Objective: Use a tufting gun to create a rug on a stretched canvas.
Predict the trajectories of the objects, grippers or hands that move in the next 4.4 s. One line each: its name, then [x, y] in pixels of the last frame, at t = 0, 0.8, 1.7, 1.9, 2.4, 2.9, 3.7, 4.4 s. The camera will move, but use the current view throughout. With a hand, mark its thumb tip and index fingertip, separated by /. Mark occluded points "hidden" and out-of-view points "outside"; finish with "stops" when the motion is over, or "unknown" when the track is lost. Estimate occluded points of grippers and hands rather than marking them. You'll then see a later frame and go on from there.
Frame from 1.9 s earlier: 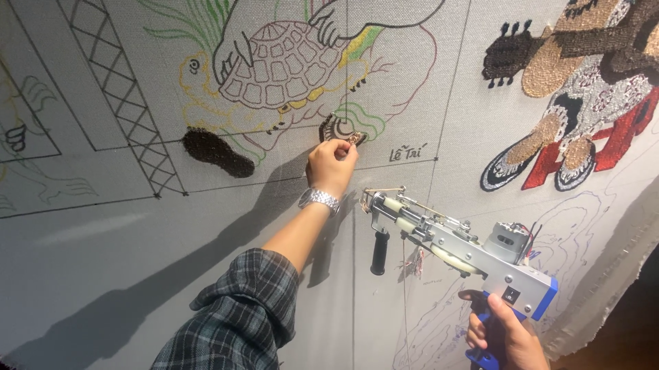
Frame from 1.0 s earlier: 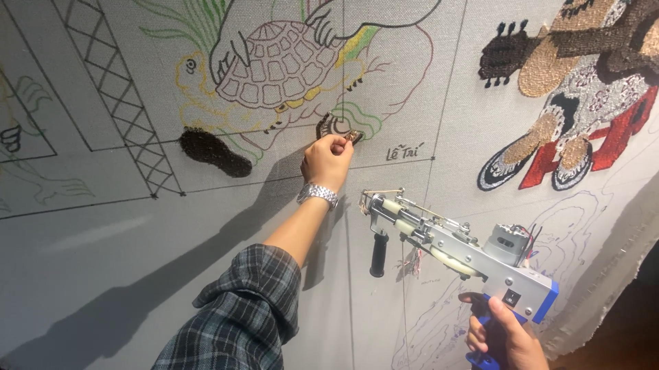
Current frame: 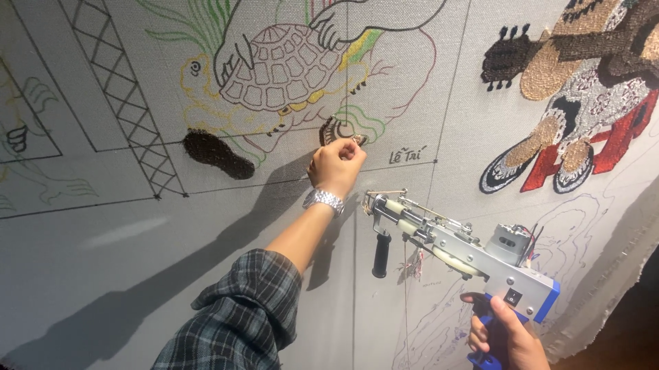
silver and blue tufting gun: [477, 262] [478, 263] [480, 262] [479, 261] [481, 262] [482, 265] [469, 270] [461, 305]
left hand: [360, 151]/[357, 154] [369, 158]/[364, 160] [358, 150]/[355, 152] [365, 164]/[360, 167] [358, 144]/[354, 146] [354, 146]/[351, 149] [321, 223]/[329, 222] [298, 255]/[302, 239]
right hand: [495, 298]/[465, 300] [495, 299]/[465, 300] [498, 299]/[466, 301] [498, 298]/[467, 299] [499, 300]/[468, 302] [501, 301]/[470, 303] [497, 317]/[466, 314] [486, 367]/[456, 355]

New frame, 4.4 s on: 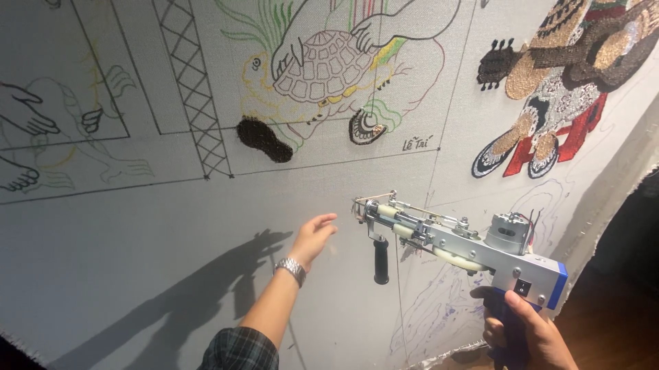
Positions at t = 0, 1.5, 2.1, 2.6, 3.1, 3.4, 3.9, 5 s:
silver and blue tufting gun: [482, 253] [328, 232] [327, 233] [324, 237] [342, 230] [393, 212] [462, 208] [500, 185]
tan yarn strand: hidden [308, 292] [310, 293] [310, 293] [319, 296] [354, 294] [392, 268] [422, 247]
left hand: [336, 230]/[336, 218] [287, 251]/[289, 262] [287, 254]/[286, 261] [288, 255]/[287, 264] [301, 251]/[299, 261] [338, 233]/[340, 241] [389, 209]/[390, 209] [425, 185]/[427, 189]
right hand: [507, 294]/[480, 294] [378, 140]/[381, 138] [388, 148]/[392, 150] [375, 140]/[375, 133] [406, 206]/[379, 219] [434, 235]/[420, 247] [505, 227]/[471, 248] [513, 217]/[499, 229]

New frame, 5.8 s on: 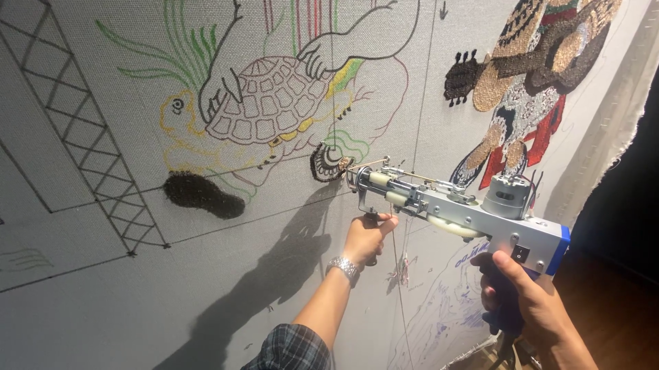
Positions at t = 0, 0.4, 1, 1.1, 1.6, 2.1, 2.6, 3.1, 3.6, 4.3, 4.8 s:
silver and blue tufting gun: [476, 218] [469, 213] [434, 207] [430, 207] [429, 206] [433, 203] [439, 204] [479, 217] [483, 219] [472, 216] [473, 214]
tan yarn strand: [401, 298] [399, 296] [389, 282] [388, 281] [398, 278] [399, 264] [403, 265] [418, 279] [417, 282] [411, 286] [412, 288]
left hand: [396, 221]/[395, 221] [392, 217]/[391, 217] [377, 203]/[373, 206] [376, 204]/[371, 207] [375, 201]/[372, 200] [374, 199]/[371, 195] [380, 200]/[372, 196] [401, 214]/[406, 214] [405, 213]/[405, 216] [397, 218]/[400, 220] [401, 219]/[399, 224]
right hand: [498, 255]/[478, 265] [490, 248]/[475, 260] [448, 241]/[440, 249] [442, 242]/[436, 250] [437, 242]/[433, 256] [439, 237]/[434, 251] [450, 238]/[435, 245] [509, 255]/[487, 261] [516, 254]/[489, 263] [502, 252]/[479, 266] [502, 250]/[476, 262]

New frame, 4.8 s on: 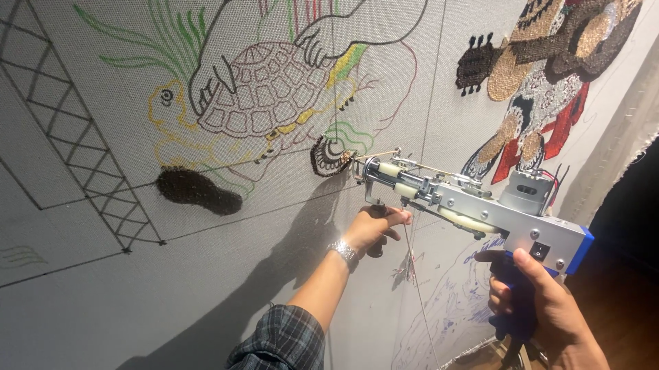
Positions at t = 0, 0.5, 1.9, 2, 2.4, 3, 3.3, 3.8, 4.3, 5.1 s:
silver and blue tufting gun: [486, 212] [471, 204] [471, 200] [480, 205] [515, 221] [489, 223] [483, 221] [480, 220] [486, 222] [473, 218]
tan yarn strand: [418, 288] [414, 282] [426, 268] [425, 271] [411, 298] [426, 301] [422, 302] [422, 302] [421, 301] [419, 293]
left hand: [408, 215]/[406, 221] [398, 203]/[398, 208] [399, 199]/[395, 199] [407, 202]/[406, 201] [428, 214]/[428, 221] [408, 221]/[409, 228] [407, 223]/[408, 227] [405, 227]/[405, 230] [406, 229]/[406, 228] [400, 221]/[400, 219]
right hand: [516, 251]/[487, 262] [494, 241]/[471, 253] [488, 239]/[468, 250] [506, 248]/[482, 256] [548, 268]/[522, 281] [525, 268]/[497, 279] [518, 262]/[486, 272] [514, 260]/[487, 272] [522, 266]/[492, 276] [501, 257]/[482, 269]

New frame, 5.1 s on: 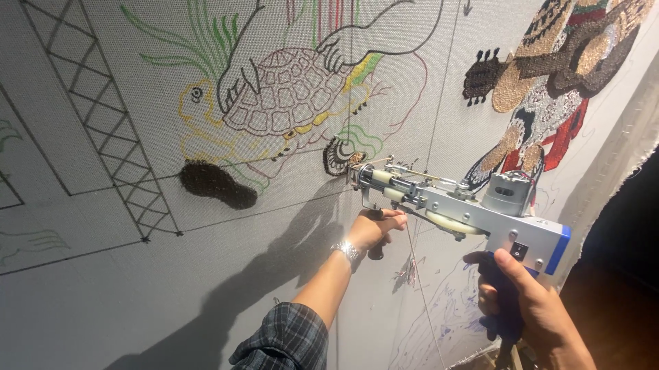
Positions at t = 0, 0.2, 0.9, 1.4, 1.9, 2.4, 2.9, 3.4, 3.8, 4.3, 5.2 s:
silver and blue tufting gun: [474, 217] [458, 212] [452, 209] [508, 242] [449, 243] [373, 264] [317, 268] [371, 254] [426, 249] [501, 230] [502, 215]
tan yarn strand: [421, 288] [417, 287] [416, 286] [438, 310] [454, 342] [418, 336] [446, 209] [335, 349] [373, 338] [394, 314] [404, 298]
left hand: [405, 219]/[405, 218] [395, 211]/[394, 214] [392, 208]/[389, 205] [418, 232]/[417, 234] [383, 245]/[379, 250] [326, 269]/[322, 280] [283, 278]/[280, 291] [315, 271]/[316, 277] [350, 261]/[355, 262] [405, 227]/[406, 229] [413, 209]/[411, 216]
right hand: [500, 252]/[482, 264] [477, 247]/[458, 258] [465, 247]/[451, 258] [528, 301]/[510, 280] outside [589, 327]/[585, 325] [437, 190]/[422, 198] [478, 307]/[431, 284] [463, 290]/[451, 293] [525, 277]/[512, 284] [521, 256]/[506, 261]

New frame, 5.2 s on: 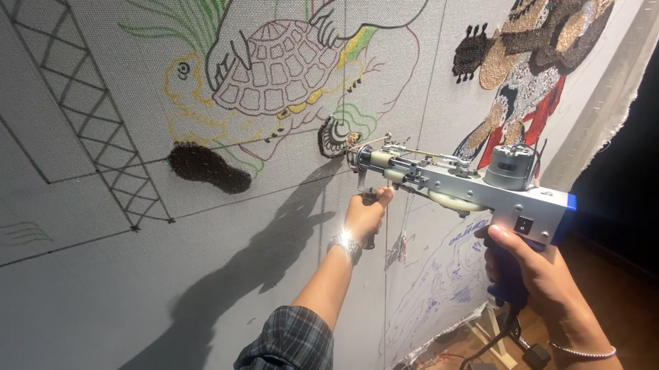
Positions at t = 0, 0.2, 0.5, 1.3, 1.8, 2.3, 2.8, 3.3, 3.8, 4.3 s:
silver and blue tufting gun: [478, 192] [476, 191] [472, 190] [430, 184] [431, 183] [432, 187] [474, 196] [489, 203] [476, 198] [470, 196]
tan yarn strand: [386, 277] [386, 277] [384, 277] [371, 259] [379, 255] [366, 256] [373, 273] [393, 282] [380, 280] [386, 277]
left hand: [393, 191]/[391, 198] [392, 189]/[390, 196] [389, 188]/[388, 195] [370, 181]/[369, 186] [369, 177]/[369, 182] [368, 178]/[366, 182] [393, 192]/[396, 196] [406, 204]/[397, 210] [399, 200]/[394, 206] [396, 198]/[389, 203]
right hand: [496, 231]/[482, 237] [493, 229]/[480, 236] [487, 226]/[476, 234] [437, 225]/[443, 238] [437, 221]/[438, 231] [440, 224]/[438, 234] [494, 237]/[476, 241] [514, 246]/[494, 254] [497, 239]/[476, 247] [491, 236]/[473, 244]

